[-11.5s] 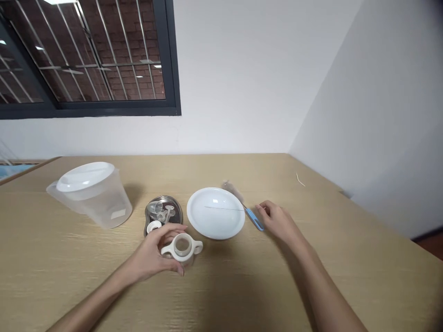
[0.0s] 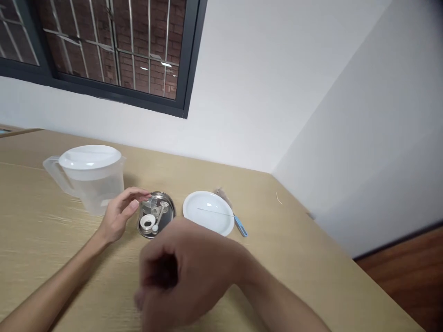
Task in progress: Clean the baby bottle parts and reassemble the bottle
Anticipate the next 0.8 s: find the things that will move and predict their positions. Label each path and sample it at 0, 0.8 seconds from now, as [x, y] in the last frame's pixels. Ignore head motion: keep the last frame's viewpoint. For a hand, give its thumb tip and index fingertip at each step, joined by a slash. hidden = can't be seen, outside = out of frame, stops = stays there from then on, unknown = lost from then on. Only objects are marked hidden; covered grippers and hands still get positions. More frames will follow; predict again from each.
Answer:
right hand: [149, 311]/[170, 295] [201, 266]/[215, 268]

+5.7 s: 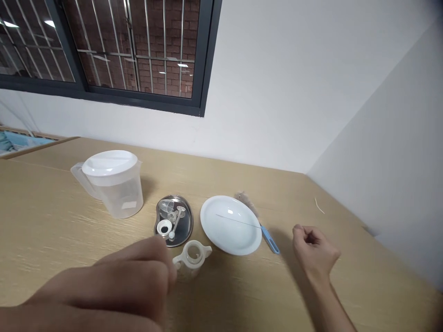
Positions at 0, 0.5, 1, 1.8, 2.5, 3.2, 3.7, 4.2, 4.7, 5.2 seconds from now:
right hand: [299, 229]/[299, 237] [299, 228]/[300, 239] [300, 227]/[302, 240] [305, 213]/[303, 222] [302, 222]/[304, 233] [287, 225]/[290, 238] [286, 225]/[290, 239] [295, 225]/[296, 236] [299, 226]/[301, 236] [293, 220]/[303, 240]

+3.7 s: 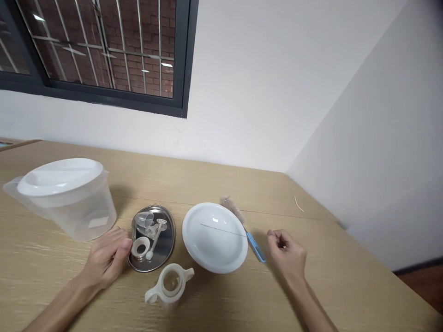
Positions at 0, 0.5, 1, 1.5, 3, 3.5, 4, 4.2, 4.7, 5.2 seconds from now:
left hand: [127, 240]/[125, 258] [124, 234]/[117, 255] [126, 233]/[116, 253] [123, 236]/[121, 255] [130, 245]/[129, 262] unknown
right hand: [270, 232]/[274, 246] [278, 231]/[280, 242] [282, 232]/[285, 242] [276, 225]/[287, 246] [271, 223]/[267, 229] [267, 224]/[266, 221] [271, 224]/[268, 233] [273, 223]/[278, 242] stops

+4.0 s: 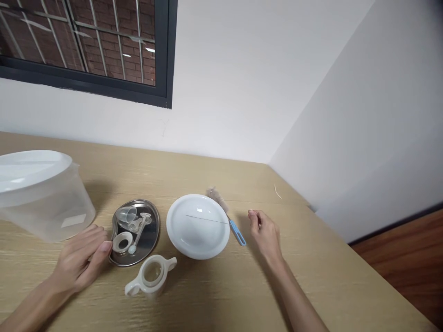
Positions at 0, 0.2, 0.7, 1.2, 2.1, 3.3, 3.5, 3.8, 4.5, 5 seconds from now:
clear baby bottle with white handles: [152, 275] [152, 275] [152, 275] [152, 275] [152, 275] [152, 273] [153, 273] [152, 267] [179, 197] [195, 196]
left hand: [107, 240]/[104, 258] [107, 241]/[107, 259] [107, 241]/[112, 249] [107, 236]/[99, 257] [106, 234]/[94, 256] [159, 289]/[154, 257] [160, 291]/[152, 253] [158, 291]/[149, 248] [189, 213]/[202, 219] [195, 208]/[209, 210]
right hand: [251, 211]/[249, 220] [253, 211]/[257, 228] [251, 211]/[254, 227] [254, 212]/[257, 228] [259, 212]/[261, 229] [262, 212]/[264, 230] [261, 213]/[265, 231] [264, 212]/[269, 231] [275, 211]/[279, 230] [276, 211]/[280, 231]

